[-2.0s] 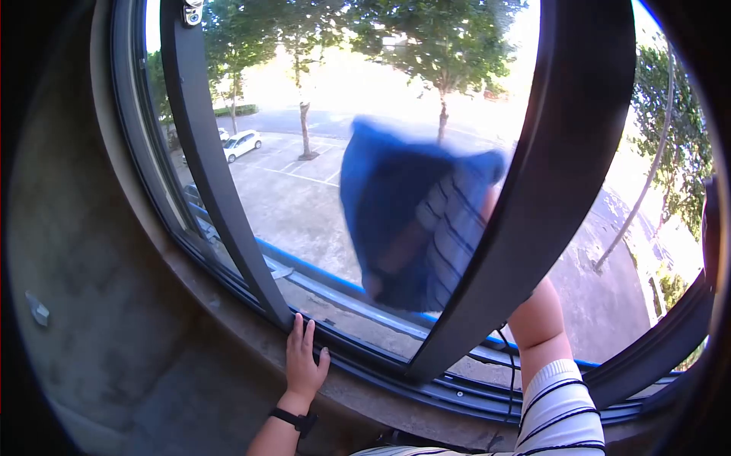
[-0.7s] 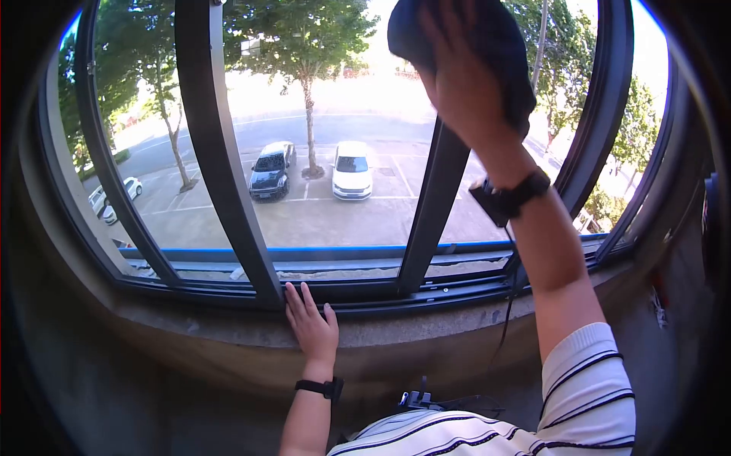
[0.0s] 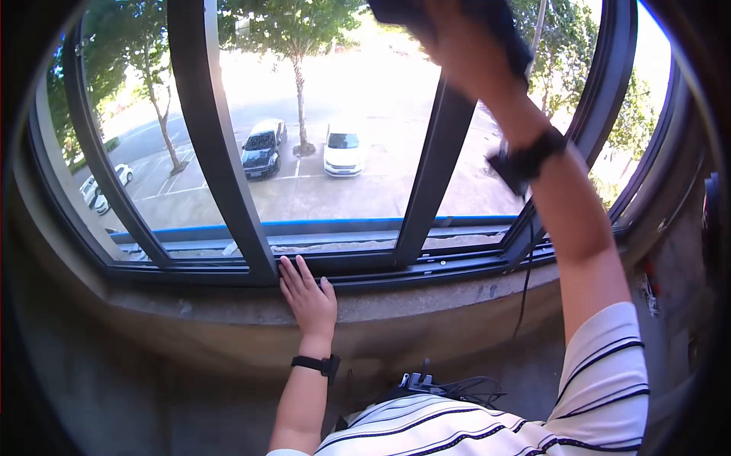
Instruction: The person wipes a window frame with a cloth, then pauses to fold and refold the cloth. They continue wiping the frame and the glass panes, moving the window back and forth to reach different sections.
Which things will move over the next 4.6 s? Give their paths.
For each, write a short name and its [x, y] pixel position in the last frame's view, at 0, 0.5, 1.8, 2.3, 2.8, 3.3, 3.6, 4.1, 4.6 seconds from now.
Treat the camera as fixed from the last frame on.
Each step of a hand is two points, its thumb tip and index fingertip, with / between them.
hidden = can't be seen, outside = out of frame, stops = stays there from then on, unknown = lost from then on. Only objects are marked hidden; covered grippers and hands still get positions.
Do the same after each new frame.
blue cloth: [463, 28] [349, 224] [558, 322] [536, 354] [503, 340] [535, 280] [548, 285] [543, 271] [521, 258]
dark-framed sliding window sash with latch: [326, 114] [326, 114] [326, 114] [326, 114] [326, 114] [342, 187] [346, 187] [309, 203] [299, 190]
right hand: [411, 42]/outside [335, 233]/[310, 209] [559, 344]/[550, 319] [569, 336]/[555, 319] [519, 333]/[500, 336] [559, 290]/[555, 282] [571, 287]/[568, 277] [551, 279]/[558, 269] [518, 271]/[517, 258]

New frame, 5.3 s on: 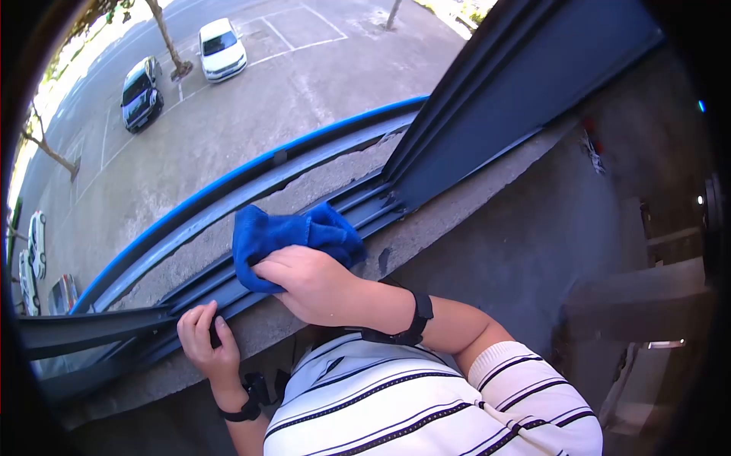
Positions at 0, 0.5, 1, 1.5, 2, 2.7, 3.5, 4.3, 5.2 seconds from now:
blue cloth: [291, 242] [292, 254] [411, 86] [474, 64] hidden [523, 73] hidden hidden hidden
left hand: [217, 322]/[211, 309] [218, 281]/[267, 252] outside [454, 134]/[514, 88] unknown
right hand: [275, 292]/[261, 277] [305, 370]/[297, 342] [625, 130]/[617, 86] [612, 61]/[541, 7] [538, 35]/[473, 20] [428, 77]/[437, 52] [482, 60]/[459, 39] [511, 86]/[474, 75] [510, 83]/[469, 69]

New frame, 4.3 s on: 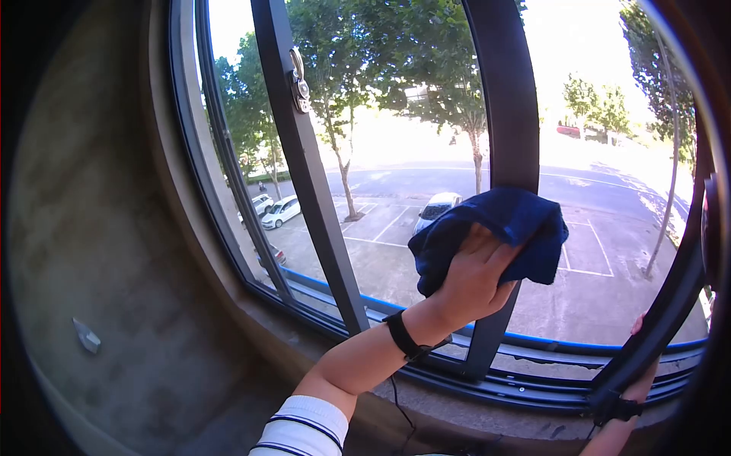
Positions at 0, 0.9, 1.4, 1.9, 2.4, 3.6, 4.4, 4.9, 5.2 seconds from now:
blue cloth: [491, 239] [442, 204] [403, 82] [462, 234] [447, 340] [290, 287] [257, 182] [355, 324] [348, 271]
dark-framed sliding window sash with latch: [405, 171] [419, 153] [422, 184] [422, 184] [422, 184] [313, 207] stops
left hand: [511, 275]/[523, 232] [477, 236]/[477, 182] [443, 90]/[410, 39] [483, 268]/[500, 216] [450, 366]/[469, 345] [295, 280]/[281, 266] [259, 148]/[248, 129] [365, 342]/[367, 322] [362, 294]/[363, 274]
right hand: [653, 324]/[644, 320] [654, 323]/[645, 317] [651, 323]/[643, 316] [651, 323]/[643, 316] [651, 320]/[643, 316] [676, 319]/[667, 316] [696, 320]/[691, 324] [694, 325]/[687, 327] [694, 328]/[689, 326]

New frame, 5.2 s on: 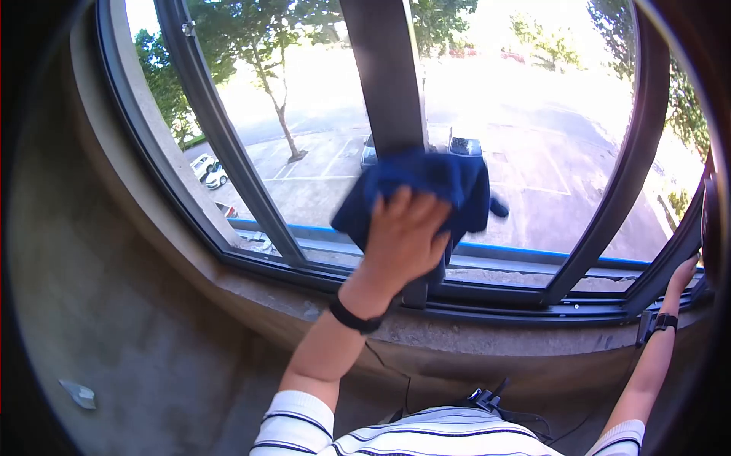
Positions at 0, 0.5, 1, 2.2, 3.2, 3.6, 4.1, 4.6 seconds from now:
blue cloth: [417, 205] [417, 119] [508, 144] [652, 54] [669, 114] [614, 231] hidden hidden
dark-framed sliding window sash with latch: [314, 125] [314, 125] [357, 161] [590, 72] hidden hidden hidden hidden
left hand: [443, 234]/[445, 205] [464, 67]/[448, 8] [564, 157]/[570, 100] unknown
right hand: [697, 254]/[690, 251] [699, 260]/[693, 259] [697, 252]/[693, 250] [683, 256]/[676, 247] [673, 254]/[683, 248] [671, 256]/[682, 247] [666, 259]/[679, 247] [662, 262]/[676, 249]

